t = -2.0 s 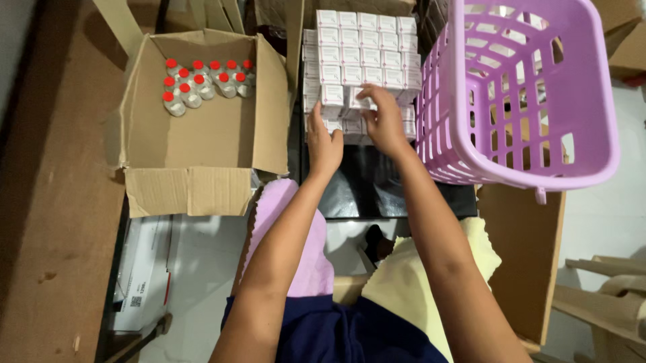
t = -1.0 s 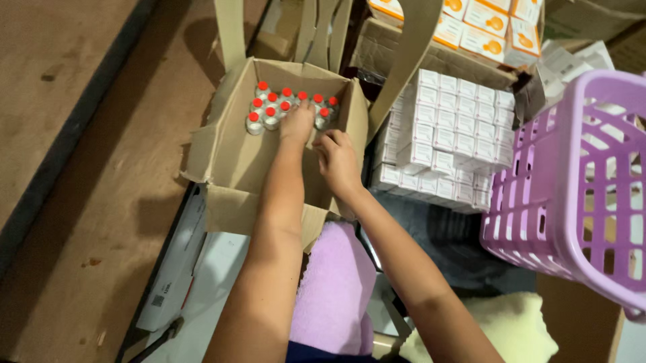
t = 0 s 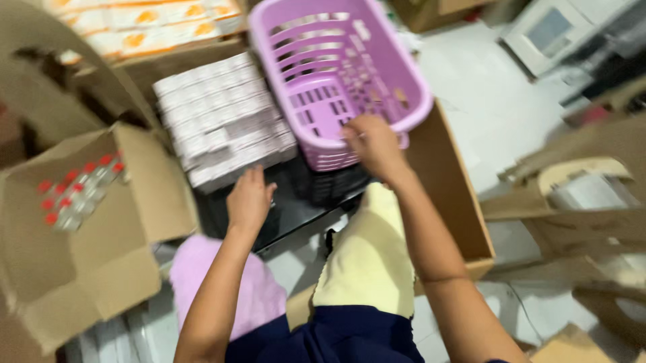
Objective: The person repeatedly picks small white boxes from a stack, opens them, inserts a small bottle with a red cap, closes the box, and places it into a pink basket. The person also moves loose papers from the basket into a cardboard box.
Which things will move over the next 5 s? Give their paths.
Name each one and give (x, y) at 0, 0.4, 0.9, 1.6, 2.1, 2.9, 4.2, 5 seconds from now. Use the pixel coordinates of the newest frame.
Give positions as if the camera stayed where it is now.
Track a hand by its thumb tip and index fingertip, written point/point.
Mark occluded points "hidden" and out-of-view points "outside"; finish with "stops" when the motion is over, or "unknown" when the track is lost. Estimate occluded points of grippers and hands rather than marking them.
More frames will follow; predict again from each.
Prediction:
pink plastic basket: (338, 81) (327, 69) (333, 77) (332, 75) (329, 78) (329, 70) (335, 92) (335, 92)
small red-capped bottle: (271, 204) (254, 190) stops
left hand: (273, 186)/(259, 169) (347, 116)/(344, 108) (335, 146)/(338, 130) (329, 140)/(332, 128) (327, 141)/(331, 129) (308, 146)/(306, 127) (400, 163)/(401, 158) (384, 171)/(381, 157)
right hand: (343, 132)/(347, 127) (340, 152)/(344, 153) (319, 136)/(314, 127) (319, 149)/(316, 145) (321, 128)/(318, 122) (332, 156)/(330, 138) (379, 200)/(383, 199) (394, 179)/(394, 178)

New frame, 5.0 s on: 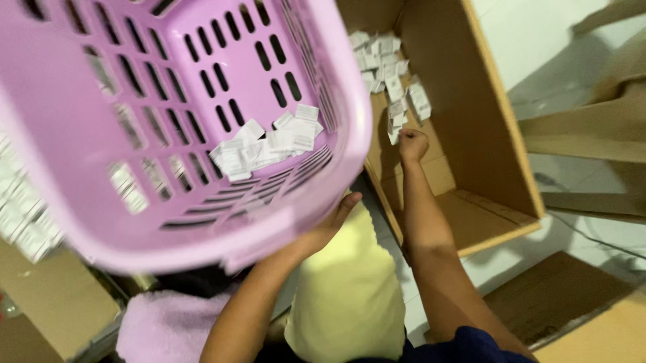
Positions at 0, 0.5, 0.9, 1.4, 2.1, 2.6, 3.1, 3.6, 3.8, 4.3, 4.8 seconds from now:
small red-capped bottle: (147, 270) (147, 270) (147, 270) (147, 270) (162, 274) (174, 283) (187, 254) (192, 256) (204, 245) (201, 245) (169, 250)
folded white leaflet: hidden hidden (185, 320) (259, 202) (216, 226) (202, 233) (187, 240) (190, 249) (187, 246) (198, 242) (156, 254)
small white box: (397, 121) (439, 282) (54, 349) (140, 255) (132, 294) (132, 294) (132, 294) (132, 294) (132, 294) (132, 294) (151, 270)
left hand: (356, 202)/(352, 170) outside (98, 331)/(38, 317) (170, 258)/(119, 246) (181, 268)/(165, 253) (187, 278)/(177, 263) (195, 265)/(166, 250) (196, 272)/(159, 256) (189, 269)/(156, 252) (186, 272)/(157, 250) (171, 274)/(146, 249)
right hand: (401, 128)/(402, 126) (439, 325)/(429, 330) (98, 296)/(92, 275) (256, 213)/(256, 188) (213, 225)/(208, 216) (208, 245)/(196, 243) (215, 252)/(200, 229) (211, 249)/(204, 229) (209, 251)/(202, 231) (202, 251)/(198, 230) (166, 265)/(161, 230)

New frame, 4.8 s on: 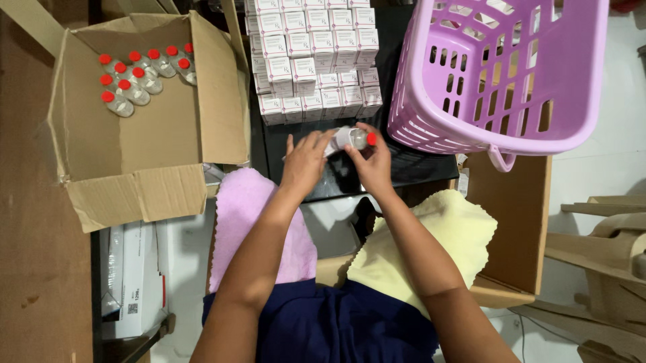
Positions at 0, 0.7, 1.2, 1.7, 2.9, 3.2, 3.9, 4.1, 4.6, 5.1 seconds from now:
small red-capped bottle: (361, 139) (363, 156) (374, 145) (362, 146) (362, 146) (362, 146) (362, 146) (365, 146) (353, 142) (347, 155)
folded white leaflet: (344, 137) (351, 148) (363, 144) (354, 148) (354, 148) (354, 148) (354, 148) (356, 147) (339, 137) (339, 153)
small white box: (325, 146) (334, 143) (323, 130) (328, 131) (344, 145) (355, 136) (322, 136) (324, 135) (328, 146) (337, 144)
left hand: (322, 160)/(332, 132) (325, 153)/(340, 131) (324, 145)/(311, 114) (330, 146)/(321, 120) (345, 162)/(340, 122) (351, 175)/(321, 126) (334, 148)/(319, 134) (335, 148)/(312, 128) (337, 158)/(330, 134) (341, 161)/(339, 135)
right hand: (346, 148)/(358, 126) (358, 164)/(358, 138) (363, 154)/(375, 132) (353, 155)/(361, 129) (341, 157)/(347, 143) (376, 133)/(367, 129) (342, 159)/(374, 127) (353, 152)/(369, 130) (337, 149)/(351, 125) (346, 161)/(346, 139)

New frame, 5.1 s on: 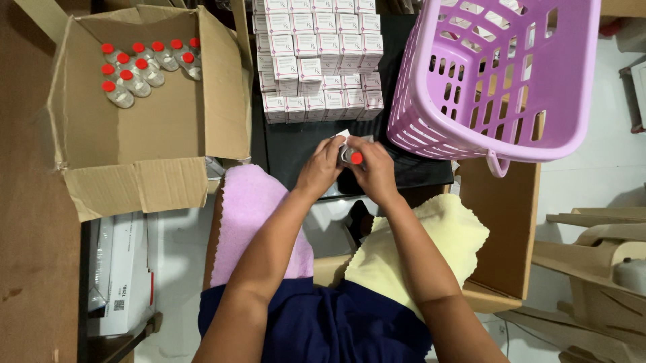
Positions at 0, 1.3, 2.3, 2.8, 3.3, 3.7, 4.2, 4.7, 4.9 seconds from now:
small white box: (339, 146) (345, 145) (338, 144) (340, 145) (357, 68) (352, 64) stops
small red-capped bottle: (135, 84) (135, 84) (135, 84) (135, 84) (135, 84) (135, 84) (135, 84) (135, 84) (177, 93)
left hand: (342, 164)/(341, 138) (339, 165)/(342, 134) (340, 158)/(330, 134) (336, 160)/(332, 132) (320, 110)/(306, 78) (316, 110)/(311, 87) (352, 118)/(351, 92) (296, 92)/(281, 47) (154, 53)/(150, 32)
right hand: (348, 163)/(350, 141) (346, 161)/(342, 149) (339, 156)/(340, 146) (337, 161)/(340, 146) (362, 85)/(359, 67) (357, 80)/(354, 68) (402, 79)/(409, 58) (471, 103)/(471, 102) (364, 110)/(362, 104)

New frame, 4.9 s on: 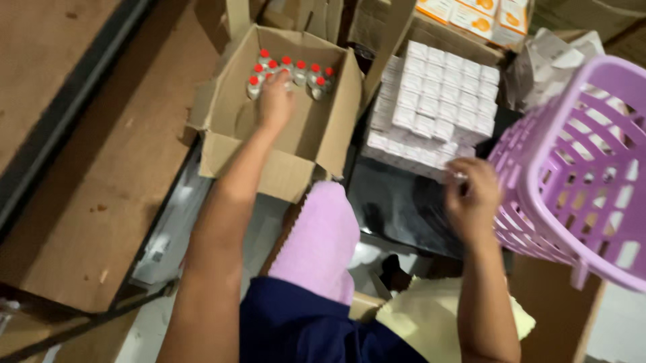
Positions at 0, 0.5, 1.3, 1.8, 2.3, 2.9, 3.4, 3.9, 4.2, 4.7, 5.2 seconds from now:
pink plastic basket: (575, 171) (575, 171) (629, 173) (589, 200) (586, 202) (579, 189) (588, 194) (595, 180) stops
small red-capped bottle: (307, 115) (351, 147) (403, 185) (386, 195) stops
folded white leaflet: hidden hidden hidden hidden hidden (571, 194) (445, 240) (425, 221) stops
small white box: hidden hidden hidden hidden hidden hidden hidden hidden (579, 289) (534, 277) (642, 290)
left hand: (288, 91)/(292, 77) (266, 93)/(269, 91) (403, 177)/(402, 174) (482, 253)/(490, 249) (474, 261)/(482, 255) (497, 237)/(509, 232) (501, 215)/(537, 199) (492, 269)/(495, 264) (549, 296)/(554, 291) (548, 294)/(561, 282) (574, 300)/(579, 292)
right hand: (451, 172)/(453, 167) (384, 188)/(384, 180) (554, 211)/(567, 205) (512, 264)/(515, 255) (507, 215)/(496, 208) (590, 195)/(603, 197) (460, 247)/(461, 237) (543, 298)/(538, 287) (520, 306)/(516, 303) (476, 281)/(478, 278) (572, 300)/(578, 300)

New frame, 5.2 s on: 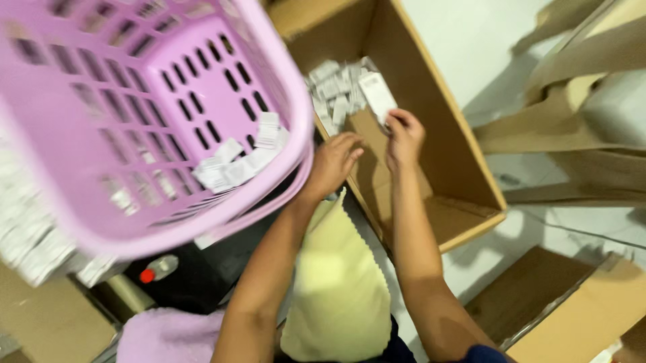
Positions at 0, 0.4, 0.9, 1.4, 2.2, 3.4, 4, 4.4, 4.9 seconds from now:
small red-capped bottle: (158, 269) (158, 269) (158, 269) (158, 269) (158, 269) (141, 288) (185, 267) (191, 257) (213, 245)
folded white leaflet: (207, 240) (207, 240) (207, 240) hidden hidden (191, 273) (185, 256) (195, 265) (203, 258)
small white box: (376, 96) hidden outside outside outside outside stops
left hand: (365, 151)/(363, 135) outside (128, 342)/(52, 351) (167, 320)/(121, 316) (164, 352)/outside (114, 320)/(78, 317) (177, 298)/(156, 283) (183, 288)/(154, 283) (159, 282)/(137, 274)
right hand: (388, 117)/(392, 111) (280, 353)/(297, 328) (154, 301)/(139, 288) (146, 302)/(143, 297) (148, 296)/(149, 277) (182, 289)/(181, 281) (182, 271)/(174, 266) (192, 282)/(174, 265) (195, 278)/(188, 254)

